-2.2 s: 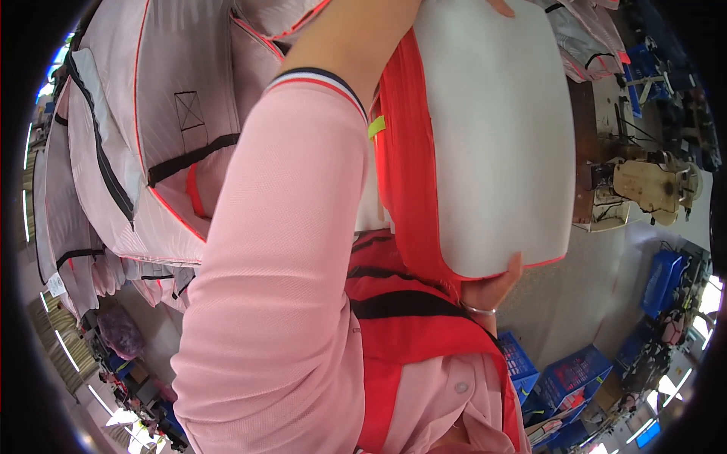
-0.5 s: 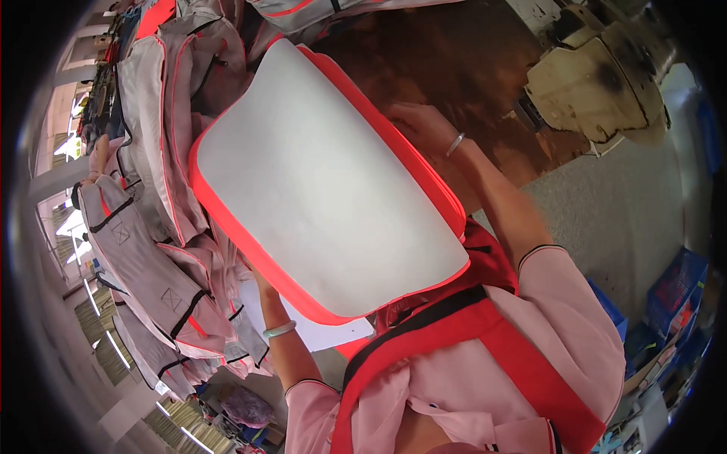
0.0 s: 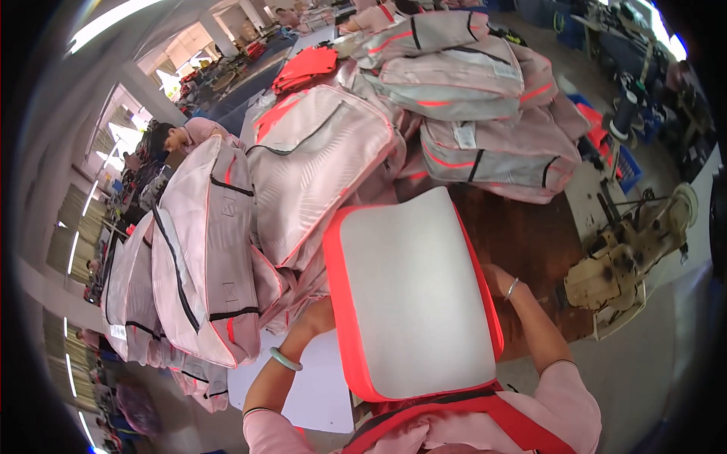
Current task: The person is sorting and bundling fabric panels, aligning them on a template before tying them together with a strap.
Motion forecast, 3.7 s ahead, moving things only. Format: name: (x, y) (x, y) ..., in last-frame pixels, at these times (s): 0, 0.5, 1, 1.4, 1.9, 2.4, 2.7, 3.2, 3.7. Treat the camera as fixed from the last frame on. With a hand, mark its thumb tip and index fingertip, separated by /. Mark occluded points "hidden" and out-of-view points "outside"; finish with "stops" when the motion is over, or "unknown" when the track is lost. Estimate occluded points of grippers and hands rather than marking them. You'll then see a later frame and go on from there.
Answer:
neon yellow fabric strap: hidden (341, 314) (339, 302) (337, 301) (336, 306) (314, 307) (390, 308) (404, 299) (410, 292)
left hand: (350, 316)/(350, 309) (327, 317)/(328, 328) (341, 309)/(348, 307) (325, 292)/(346, 300) (318, 304)/(319, 326) (309, 335)/(324, 326) (384, 313)/(388, 302) (385, 310)/(388, 298) (387, 308)/(389, 295)
right hand: (469, 285)/(464, 271) (480, 278)/(478, 274) (480, 272)/(476, 270) (480, 280)/(477, 277) (480, 259)/(478, 256) (481, 270)/(480, 267) (503, 269)/(501, 266) (497, 250)/(505, 259) (529, 214)/(521, 232)

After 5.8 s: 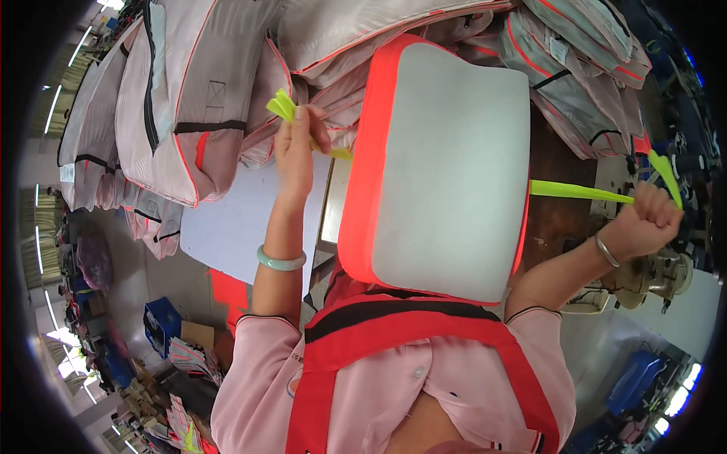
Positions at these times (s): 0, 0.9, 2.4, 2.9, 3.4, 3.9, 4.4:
neon yellow fabric strap: (568, 191) (369, 97) (335, 120) (466, 156) (502, 163) (460, 153) (407, 137)
left hand: (298, 108)/(322, 117) (368, 116)/(381, 117) (301, 115)/(328, 93) (349, 136)/(360, 137) (359, 138)/(370, 128) (351, 136)/(359, 134) (365, 129)/(366, 116)
right hand: (678, 207)/(659, 227) (378, 109)/(385, 106) (344, 125)/(352, 126) (349, 134)/(343, 121) (338, 143)/(350, 132) (340, 160)/(355, 157) (388, 126)/(381, 118)

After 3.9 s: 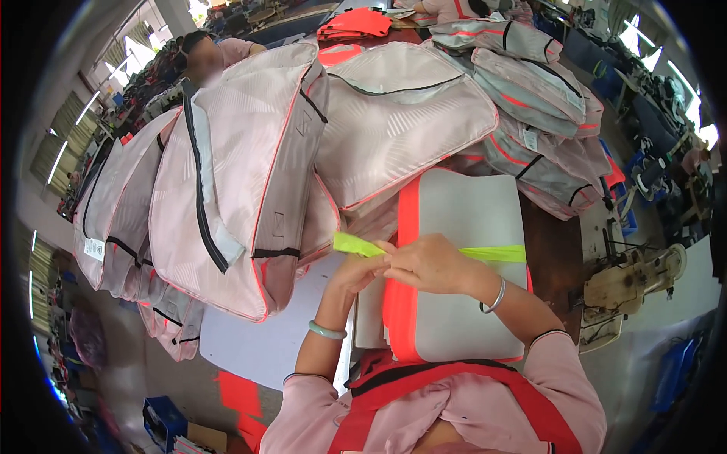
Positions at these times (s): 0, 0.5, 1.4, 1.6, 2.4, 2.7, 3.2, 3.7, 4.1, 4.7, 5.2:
neon yellow fabric strap: (477, 253) (433, 249) (472, 256) (482, 257) (398, 250) (403, 258) (399, 254) (409, 252) (405, 245) (486, 255) (423, 251)
left hand: (388, 255)/(393, 251) (398, 247)/(401, 237) (394, 259)/(387, 250) (391, 256)/(385, 249) (360, 238)/(364, 266) (363, 246)/(361, 270) (394, 276)/(392, 260) (389, 257)/(396, 256) (397, 245)/(402, 250) (404, 240)/(405, 253) (402, 236)/(407, 251)
right hand: (391, 276)/(399, 271) (416, 243)/(408, 236) (383, 254)/(380, 249) (389, 236)/(382, 249) (403, 230)/(420, 249) (423, 246)/(439, 262) (419, 258)/(433, 263) (420, 253)/(437, 257) (414, 256)/(425, 262) (366, 232)/(376, 233) (411, 237)/(416, 235)

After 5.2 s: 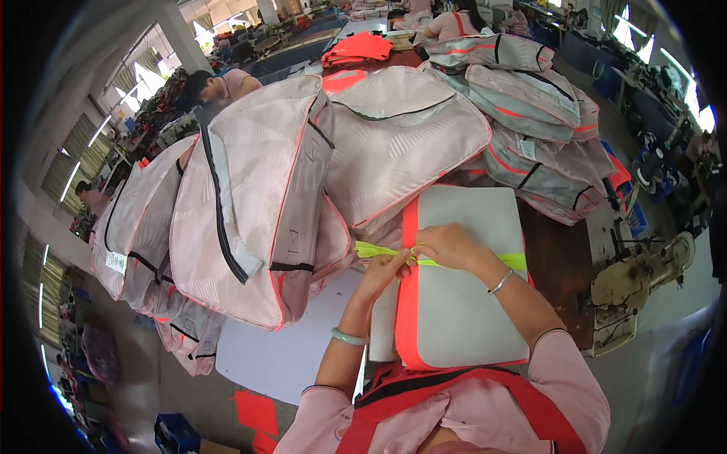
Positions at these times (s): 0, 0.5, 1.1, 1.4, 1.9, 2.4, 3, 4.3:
neon yellow fabric strap: (429, 262) (460, 263) (496, 261) (492, 261) (497, 261) (448, 264) (489, 264) (487, 262)
left hand: (409, 249)/(415, 263) (407, 261)/(411, 254) (411, 265)/(409, 264) (408, 262)/(403, 260) (410, 257)/(407, 253) (405, 259)/(404, 255) (405, 261)/(405, 258) (379, 277)/(387, 290)
right hand: (417, 250)/(422, 247) (414, 280)/(415, 274) (420, 254)/(426, 254) (414, 257)/(417, 256) (419, 255)/(421, 255) (414, 252)/(408, 250) (408, 251)/(402, 248) (413, 248)/(413, 248)

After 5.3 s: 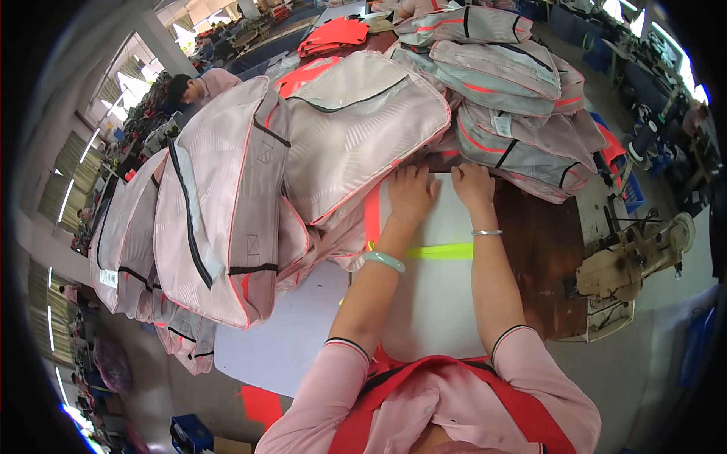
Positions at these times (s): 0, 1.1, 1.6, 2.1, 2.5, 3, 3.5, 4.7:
left hand: (435, 186)/(425, 170) (433, 236)/(480, 213) (316, 426)/outside (340, 408)/outside (309, 408)/outside (305, 428)/outside (343, 349)/(420, 366) (314, 433)/outside

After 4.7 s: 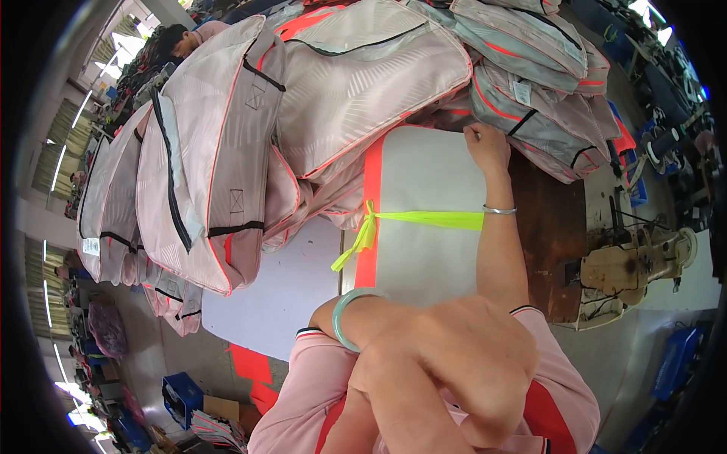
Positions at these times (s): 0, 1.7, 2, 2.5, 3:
stack of grey fabric panels with orange trim: (424, 222) (438, 249) (439, 235) (431, 241) (434, 278)
neon yellow fabric strap: (424, 218) (436, 227) (437, 211) (429, 211) (348, 247)
left hand: outside (379, 288)/(353, 253) (334, 279)/(346, 266) (345, 289)/(351, 275) (363, 272)/(368, 258)
right hand: (467, 130)/(469, 132) (508, 152)/(500, 145) (520, 232)/(505, 224) (506, 275)/(500, 260) (486, 270)/(483, 253)

